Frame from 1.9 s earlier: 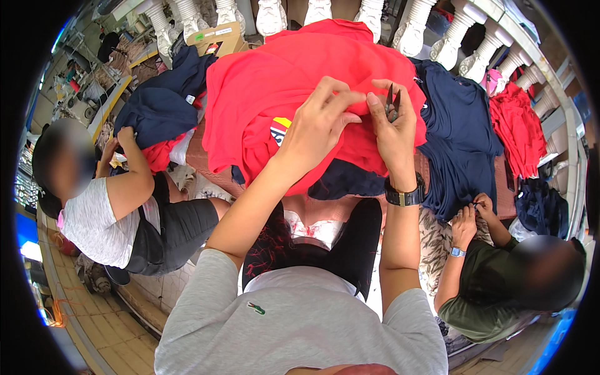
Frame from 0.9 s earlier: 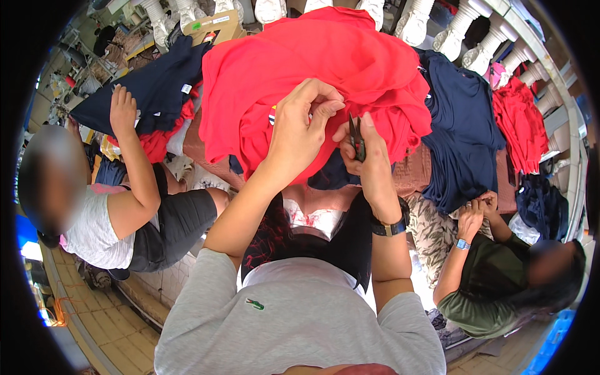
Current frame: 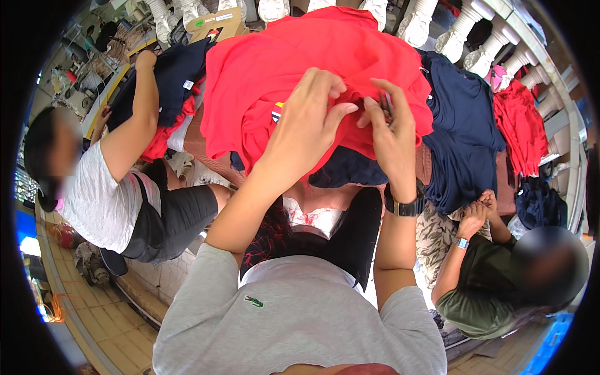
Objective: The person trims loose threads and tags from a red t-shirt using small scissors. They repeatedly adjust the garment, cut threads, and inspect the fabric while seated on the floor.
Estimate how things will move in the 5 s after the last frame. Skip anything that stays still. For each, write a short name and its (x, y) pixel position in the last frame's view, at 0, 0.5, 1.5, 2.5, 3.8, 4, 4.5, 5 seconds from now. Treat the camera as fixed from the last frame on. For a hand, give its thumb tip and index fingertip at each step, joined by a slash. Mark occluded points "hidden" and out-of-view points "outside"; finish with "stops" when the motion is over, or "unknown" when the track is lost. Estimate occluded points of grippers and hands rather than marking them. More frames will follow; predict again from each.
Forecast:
small black thread scissors: (386, 107) (390, 111) (397, 123) hidden (376, 116) (384, 114) (385, 119) (388, 121)
left hand: (348, 105)/(340, 90) (332, 88)/(330, 79) (346, 110)/(344, 107) (348, 106)/(348, 107) (329, 109)/(325, 100) (327, 109)/(319, 94) (334, 115)/(327, 110) (334, 122)/(328, 109)
right hand: (369, 101)/(373, 94) (370, 98)/(368, 89) (365, 109)/(368, 103) (373, 120)/(361, 133) (353, 105)/(357, 124) (365, 105)/(372, 127) (358, 104)/(362, 118) (359, 111)/(357, 117)

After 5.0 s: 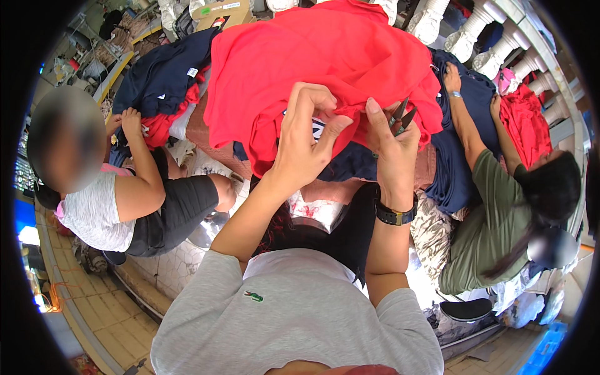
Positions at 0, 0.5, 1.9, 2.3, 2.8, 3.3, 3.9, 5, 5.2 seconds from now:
small black thread scissors: (400, 120) (399, 120) (390, 143) (384, 133) (378, 137) (358, 142) (334, 149) (328, 144) (327, 144)
left hand: (345, 118)/(339, 104) (350, 118)/(349, 104) (317, 107)/(321, 102) (339, 112)/(333, 112) (327, 115)/(323, 115) (319, 124)/(319, 124) (325, 134)/(322, 135) (318, 129)/(315, 129) (318, 131)/(316, 132)
right hand: (371, 108)/(369, 113) (371, 101)/(376, 124) (354, 129)/(367, 116) (353, 119)/(361, 117) (351, 119)/(350, 122) (357, 133)/(342, 151) (340, 124)/(330, 159) (335, 148)/(332, 158) (338, 138)/(323, 160)

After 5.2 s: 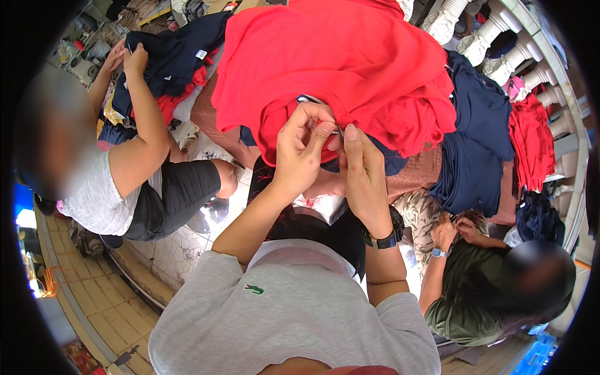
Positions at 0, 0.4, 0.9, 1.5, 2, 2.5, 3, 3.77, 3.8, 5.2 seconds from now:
small black thread scissors: (341, 134) (337, 132) hidden hidden (367, 153) (406, 134) (410, 141) (357, 147) (358, 147) (360, 156)
left hand: (332, 121)/(330, 121) (332, 125)/(328, 126) (331, 127)/(328, 127) (333, 128)/(328, 120) (338, 121)/(332, 113) (351, 99)/(358, 99) (351, 114)/(351, 113) (344, 121)/(345, 124) (344, 123)/(345, 125) (333, 142)/(339, 147)

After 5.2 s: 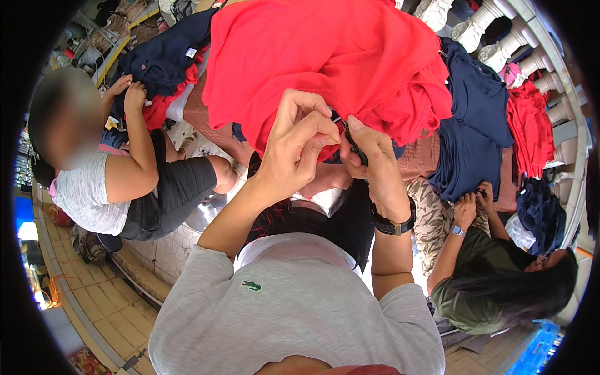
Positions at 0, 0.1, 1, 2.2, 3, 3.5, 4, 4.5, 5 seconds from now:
red t-shirt: (324, 71) (323, 72) (319, 66) (327, 63) (354, 50) (337, 50) (350, 50) (348, 57) (346, 58)
small black thread scissors: (353, 143) (354, 145) (394, 118) (442, 46) (483, 11) (483, 27) (482, 47) (376, 102) (373, 110)
left hand: (325, 131)/(331, 135) (324, 131)/(330, 135) (333, 78)/(328, 75) (239, 54)/(234, 63) (203, 77)/(194, 63) (263, 41)/(246, 36) (270, 56)/(313, 14) (338, 82)/(340, 57) (331, 93)/(325, 86)
right hand: (357, 119)/(346, 155) (354, 120)/(348, 157) (377, 102)/(364, 111) (429, 5)/(423, 4) outside (277, 17)/(288, 10) (453, 37)/(454, 33) (354, 81)/(350, 88) (352, 93)/(348, 102)

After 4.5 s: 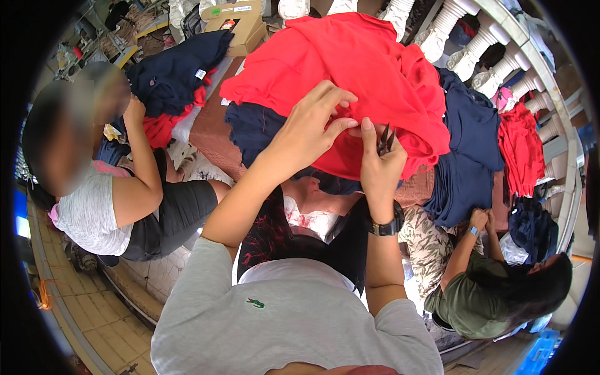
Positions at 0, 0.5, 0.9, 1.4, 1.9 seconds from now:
small black thread scissors: (384, 142) (381, 148) (377, 151) (350, 136) (350, 135)
left hand: (351, 123)/(355, 99) (344, 132)/(339, 125) (341, 127)/(338, 126) (341, 125)/(338, 128) (342, 128)/(340, 130)
right hand: (365, 121)/(360, 127) (363, 132)/(357, 140) (360, 135)/(353, 145) (357, 131)/(344, 152) (355, 129)/(345, 156)

